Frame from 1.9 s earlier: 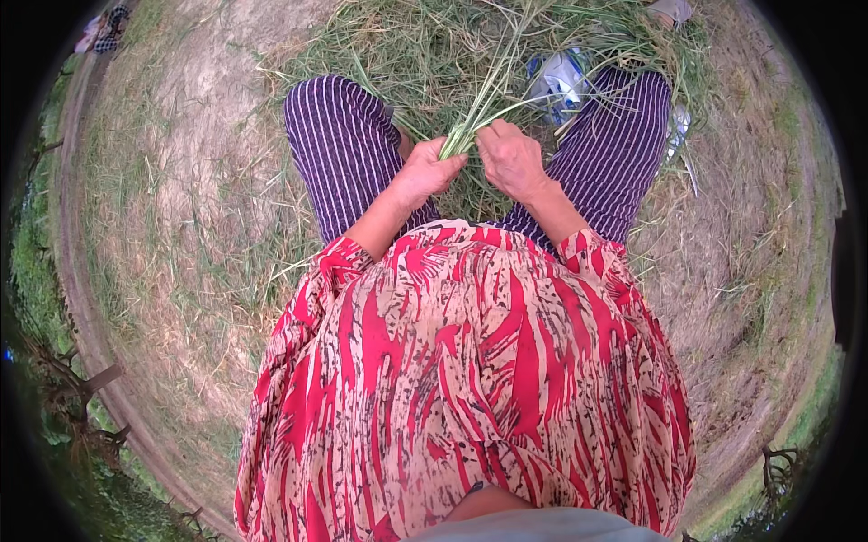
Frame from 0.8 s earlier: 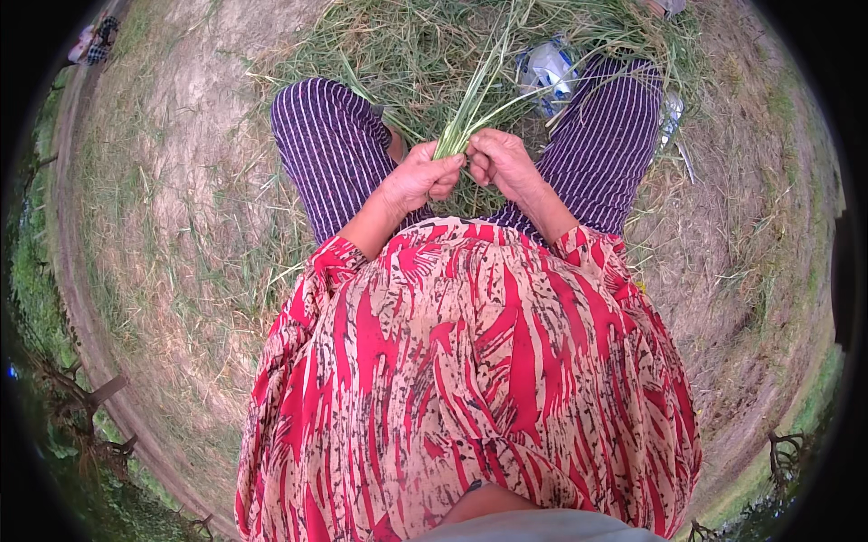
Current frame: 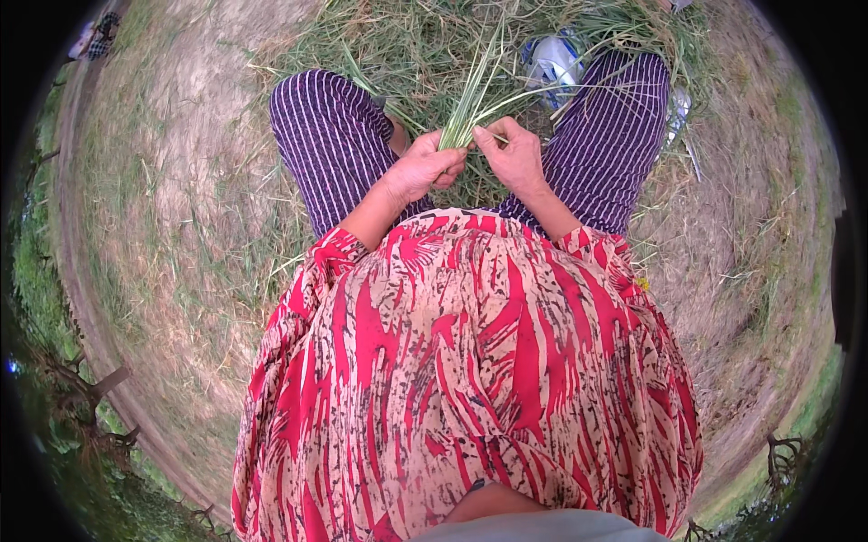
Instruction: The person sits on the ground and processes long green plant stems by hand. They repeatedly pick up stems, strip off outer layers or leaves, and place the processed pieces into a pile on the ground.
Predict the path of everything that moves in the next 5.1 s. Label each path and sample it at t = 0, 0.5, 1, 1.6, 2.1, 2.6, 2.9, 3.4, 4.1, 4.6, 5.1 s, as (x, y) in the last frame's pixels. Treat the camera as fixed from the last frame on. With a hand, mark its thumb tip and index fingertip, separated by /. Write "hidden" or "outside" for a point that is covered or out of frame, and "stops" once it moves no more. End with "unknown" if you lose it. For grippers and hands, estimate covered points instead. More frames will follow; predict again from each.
plaited bundle of green grass stems: (460, 125) (438, 121) (440, 118) (458, 127) (452, 124) (461, 128) (465, 134) (474, 126) (472, 116) (476, 130) (471, 127)
left hand: (465, 151)/(473, 147) (454, 130)/(461, 130) (456, 128)/(457, 131) (472, 140)/(477, 146) (465, 139)/(466, 143) (469, 153)/(471, 152) (470, 155)/(467, 151) (474, 150)/(463, 147) (487, 136)/(480, 152) (486, 147)/(478, 145) (477, 145)/(462, 141)
right hand: (479, 132)/(487, 137) (479, 137)/(478, 145) (488, 128)/(484, 134) (484, 132)/(478, 138) (493, 135)/(485, 129) (495, 135)/(498, 132) (492, 144)/(499, 144) (479, 139)/(483, 136) (515, 107)/(511, 102) (490, 129)/(496, 133) (486, 139)/(489, 138)

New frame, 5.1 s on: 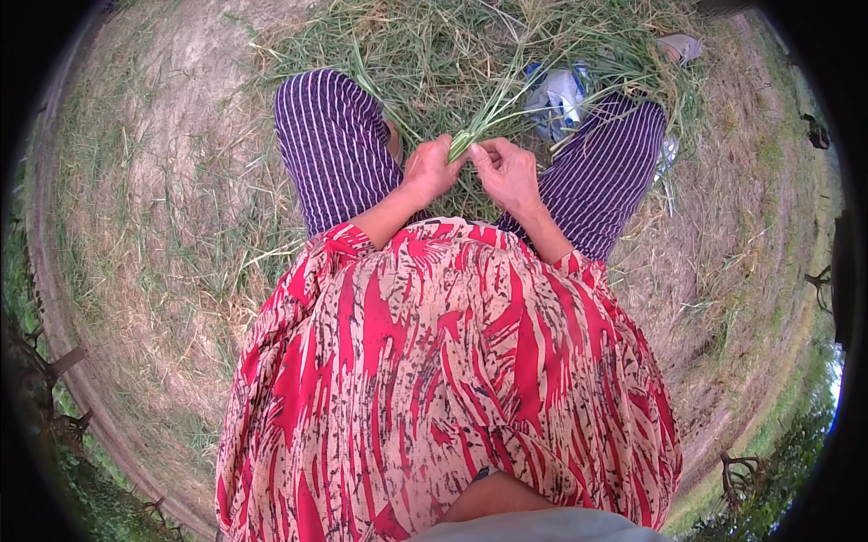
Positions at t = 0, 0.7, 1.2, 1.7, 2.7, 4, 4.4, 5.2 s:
plaited bundle of green grass stems: (465, 138) (463, 136) (459, 136) (439, 128) (437, 129) (448, 136) (457, 139) (446, 138)
left hand: (466, 156)/(451, 150) (476, 149)/(481, 158) (469, 154)/(472, 161) (454, 140)/(458, 152) (452, 145)/(455, 153) (462, 155)/(467, 163) (467, 165)/(466, 174) (462, 159)/(458, 162)
right hand: (480, 152)/(482, 151) (475, 157)/(477, 150) (477, 163)/(471, 155) (483, 155)/(482, 148) (489, 141)/(483, 142) (499, 132)/(492, 122) (485, 129)/(479, 122) (484, 179)/(487, 178)

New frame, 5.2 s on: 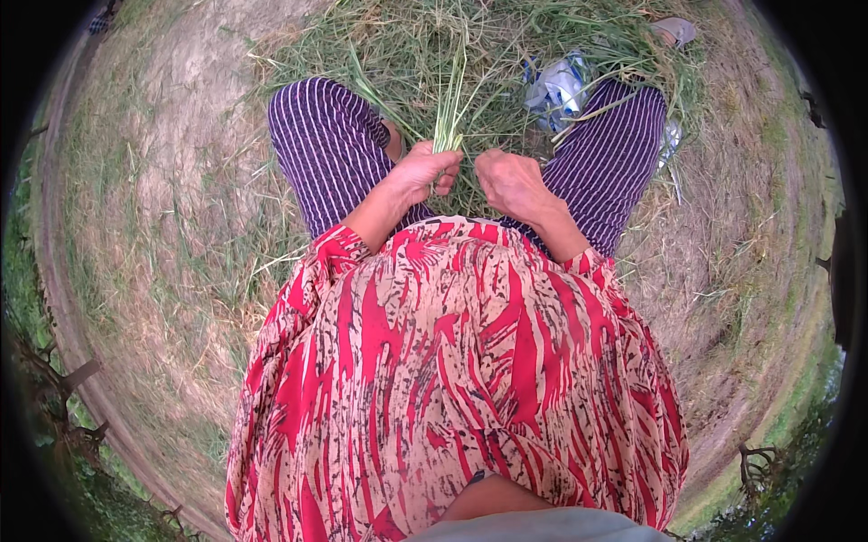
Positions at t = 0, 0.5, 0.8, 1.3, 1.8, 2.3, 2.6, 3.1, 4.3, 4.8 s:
plaited bundle of green grass stems: (445, 134) (461, 144) (448, 135) (474, 149) (476, 150) (439, 134) (442, 132) (451, 131) (490, 122) (477, 133)
left hand: (463, 154)/(458, 158) (466, 166)/(460, 159) (448, 126)/(460, 156) (467, 142)/(480, 182) (464, 142)/(477, 186) (460, 152)/(457, 156) (456, 155)/(453, 148) (460, 157)/(456, 153) (476, 158)/(476, 140) (466, 135)/(483, 161)
right hand: (486, 174)/(489, 172) (441, 137)/(446, 145) (508, 115)/(498, 113) (450, 133)/(428, 135) (449, 134)/(436, 120) (502, 143)/(497, 150) (484, 160)/(474, 173) (478, 169)/(472, 177) (440, 128)/(447, 127) (496, 149)/(488, 158)

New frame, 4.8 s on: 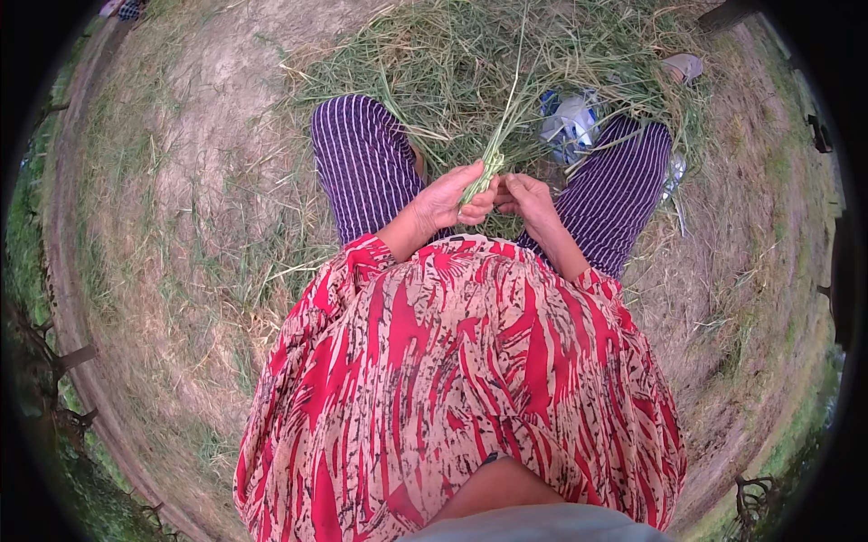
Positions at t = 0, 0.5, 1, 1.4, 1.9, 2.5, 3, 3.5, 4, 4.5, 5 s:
left hand: (481, 161)/(495, 185) (473, 156)/(490, 180) (474, 161)/(482, 174) (465, 168)/(465, 179) (504, 154)/(498, 165) (635, 337)/(630, 331) (594, 340)/(613, 327) (645, 360)/(624, 348) (625, 338)/(618, 329) (606, 336)/(609, 325) (641, 335)/(629, 315)
right hand: (507, 175)/(499, 184) (503, 157)/(496, 159) (510, 162)/(497, 167) (473, 178)/(470, 185) (471, 187)/(475, 180) (453, 192)/(456, 185) (439, 182)/(440, 176) (439, 179)/(440, 175) (514, 203)/(514, 196) (542, 228)/(542, 224) (500, 181)/(499, 177)

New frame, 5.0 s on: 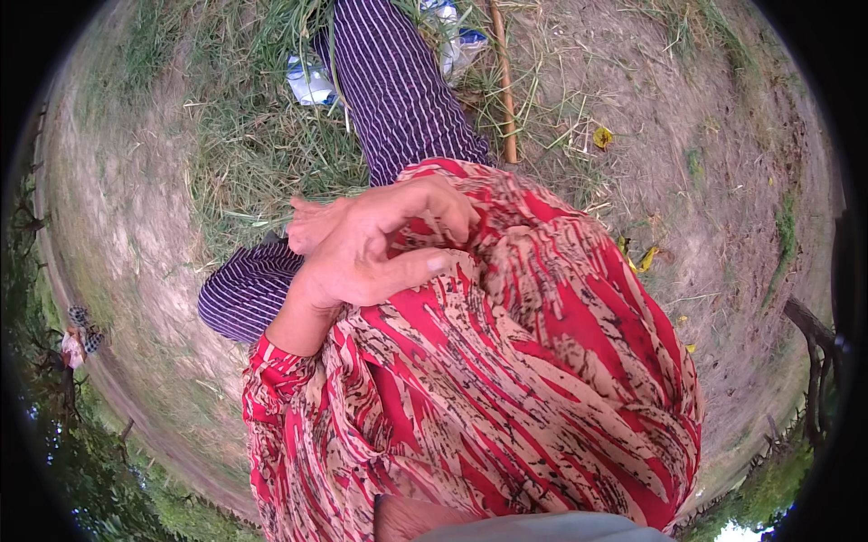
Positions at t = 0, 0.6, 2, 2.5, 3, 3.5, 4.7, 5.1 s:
loose bunch of long green stems: hidden hidden (251, 79) (327, 202) (323, 214) (312, 205) (327, 172) (352, 159)
left hand: (449, 266)/(444, 234) (304, 235)/(319, 233) (318, 209)/(336, 203) (282, 208)/(287, 199) (269, 221)/(271, 214) (262, 228)/(267, 218) (262, 236)/(271, 225) (345, 218)/(348, 216)
right hand: (320, 210)/(317, 208) (507, 147)/(515, 110) (288, 29)/(267, 41) (347, 148)/(344, 159) (353, 144)/(353, 150) (349, 143)/(347, 147) (352, 110)/(354, 115) (347, 113)/(351, 115)

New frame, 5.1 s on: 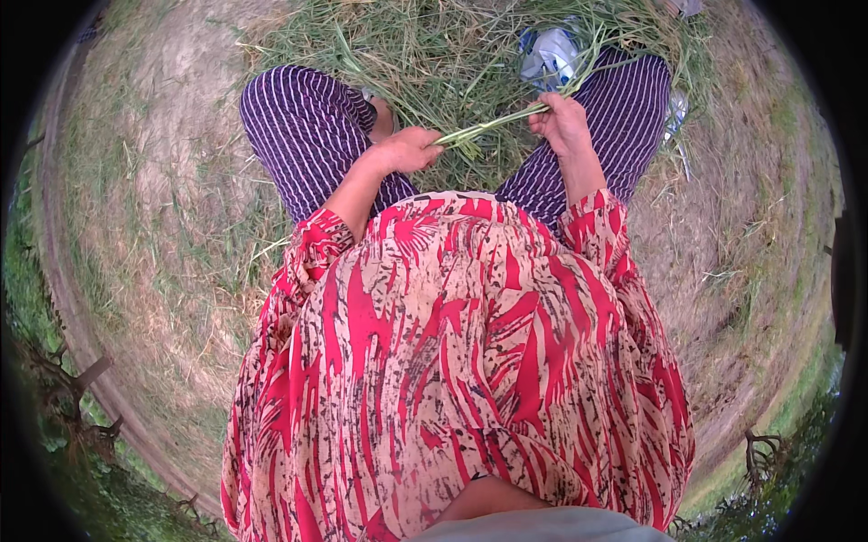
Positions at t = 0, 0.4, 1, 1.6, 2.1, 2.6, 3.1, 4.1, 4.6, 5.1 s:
loose bunch of long green stems: (502, 121) (509, 105) (506, 110) (507, 114) (494, 99) (498, 87) (430, 82) (413, 106) (411, 98) (449, 107)
left hand: (442, 147)/(441, 146) (455, 146)/(461, 156) (452, 133)/(466, 139) (456, 139)/(464, 145) (459, 134)/(467, 141) (465, 141)/(470, 149) (441, 102)/(446, 91) (405, 84)/(416, 84) (417, 88)/(423, 96) (450, 119)/(450, 131)
right hand: (543, 94)/(539, 98) (499, 100)/(492, 110) (499, 108)/(498, 111) (502, 116)/(492, 113) (452, 152)/(446, 148) (467, 123)/(461, 121) (467, 142)/(467, 139) (477, 186)/(481, 175) (472, 186)/(471, 177) (485, 118)/(483, 102)

